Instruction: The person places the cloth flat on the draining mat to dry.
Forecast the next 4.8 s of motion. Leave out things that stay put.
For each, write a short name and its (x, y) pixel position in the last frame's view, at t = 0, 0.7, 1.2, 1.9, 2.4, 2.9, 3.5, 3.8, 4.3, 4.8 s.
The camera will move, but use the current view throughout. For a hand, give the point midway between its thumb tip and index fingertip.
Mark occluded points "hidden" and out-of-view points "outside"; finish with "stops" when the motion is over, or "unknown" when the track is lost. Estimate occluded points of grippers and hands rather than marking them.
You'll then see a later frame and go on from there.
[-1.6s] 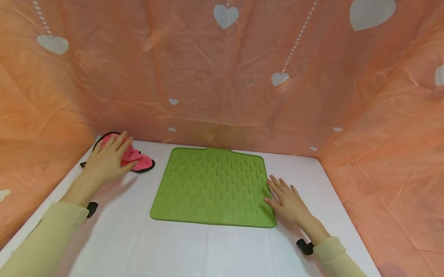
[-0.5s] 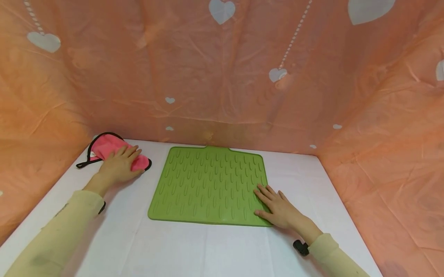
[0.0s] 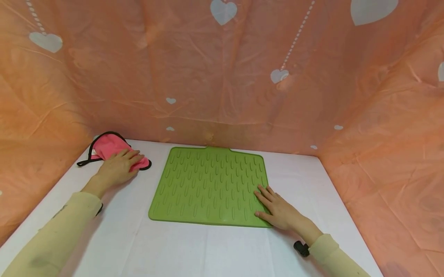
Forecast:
pink cloth with black trim: (116, 150) (115, 149) (115, 145) (152, 134) (192, 146) (207, 165) (208, 170) (208, 172) (213, 174) (208, 174)
left hand: (138, 163) (134, 161) (130, 151) (155, 137) (194, 153) (215, 175) (222, 185) (223, 187) (210, 173) (188, 172)

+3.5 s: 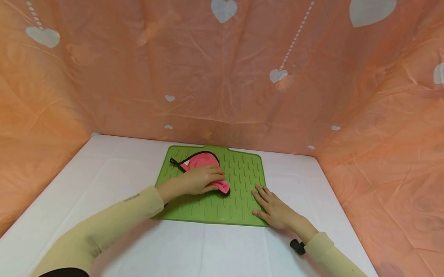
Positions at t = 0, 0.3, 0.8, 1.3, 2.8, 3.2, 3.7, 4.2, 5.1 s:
pink cloth with black trim: (206, 169) (206, 171) (211, 173) (206, 173) (208, 173) (207, 173) (203, 172) (193, 178) (192, 179)
left hand: (219, 184) (221, 186) (208, 172) (186, 171) (190, 178) (187, 172) (175, 169) (161, 170) (184, 204)
right hand: (250, 202) (250, 201) (242, 191) (214, 199) (213, 200) (213, 200) (206, 200) (197, 214) (219, 181)

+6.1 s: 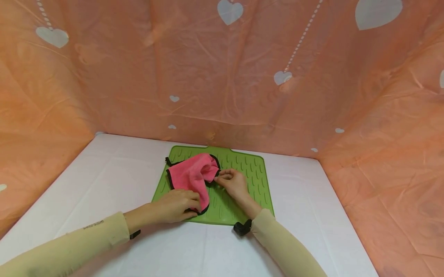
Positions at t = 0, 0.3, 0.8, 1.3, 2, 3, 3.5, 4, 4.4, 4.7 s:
pink cloth with black trim: (194, 177) (195, 177) (198, 173) (210, 176) (210, 182) (209, 183) (208, 189) stops
left hand: (195, 215) (194, 214) (182, 205) (173, 196) (174, 206) (173, 208) (167, 211) (168, 216) (176, 185) (180, 164)
right hand: (214, 177) (217, 176) (231, 171) (253, 168) (254, 187) (251, 206) (248, 222) (248, 222) (243, 191) (235, 173)

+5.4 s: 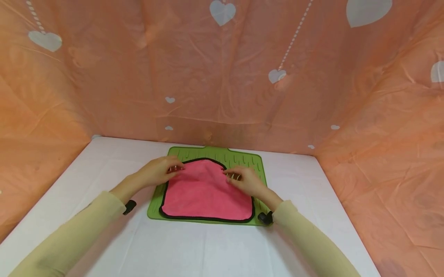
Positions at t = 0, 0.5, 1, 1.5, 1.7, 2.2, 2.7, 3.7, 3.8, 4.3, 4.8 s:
left hand: (179, 173) (172, 193) (173, 171) (175, 167) (175, 168) (172, 165) (173, 158) (163, 163) (162, 166) (166, 166) (174, 151)
right hand: (221, 178) (217, 198) (223, 176) (220, 177) (219, 177) (227, 170) (239, 164) (241, 172) (241, 173) (242, 173) (249, 160)

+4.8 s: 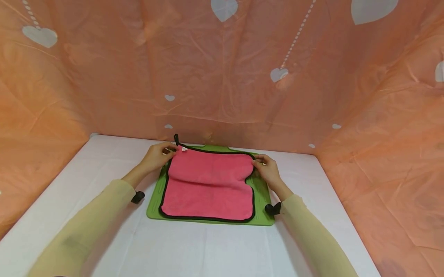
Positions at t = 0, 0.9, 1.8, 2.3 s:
left hand: (174, 151) (178, 152) (173, 170) (170, 209)
right hand: (250, 159) (250, 156) (251, 170) (246, 207)

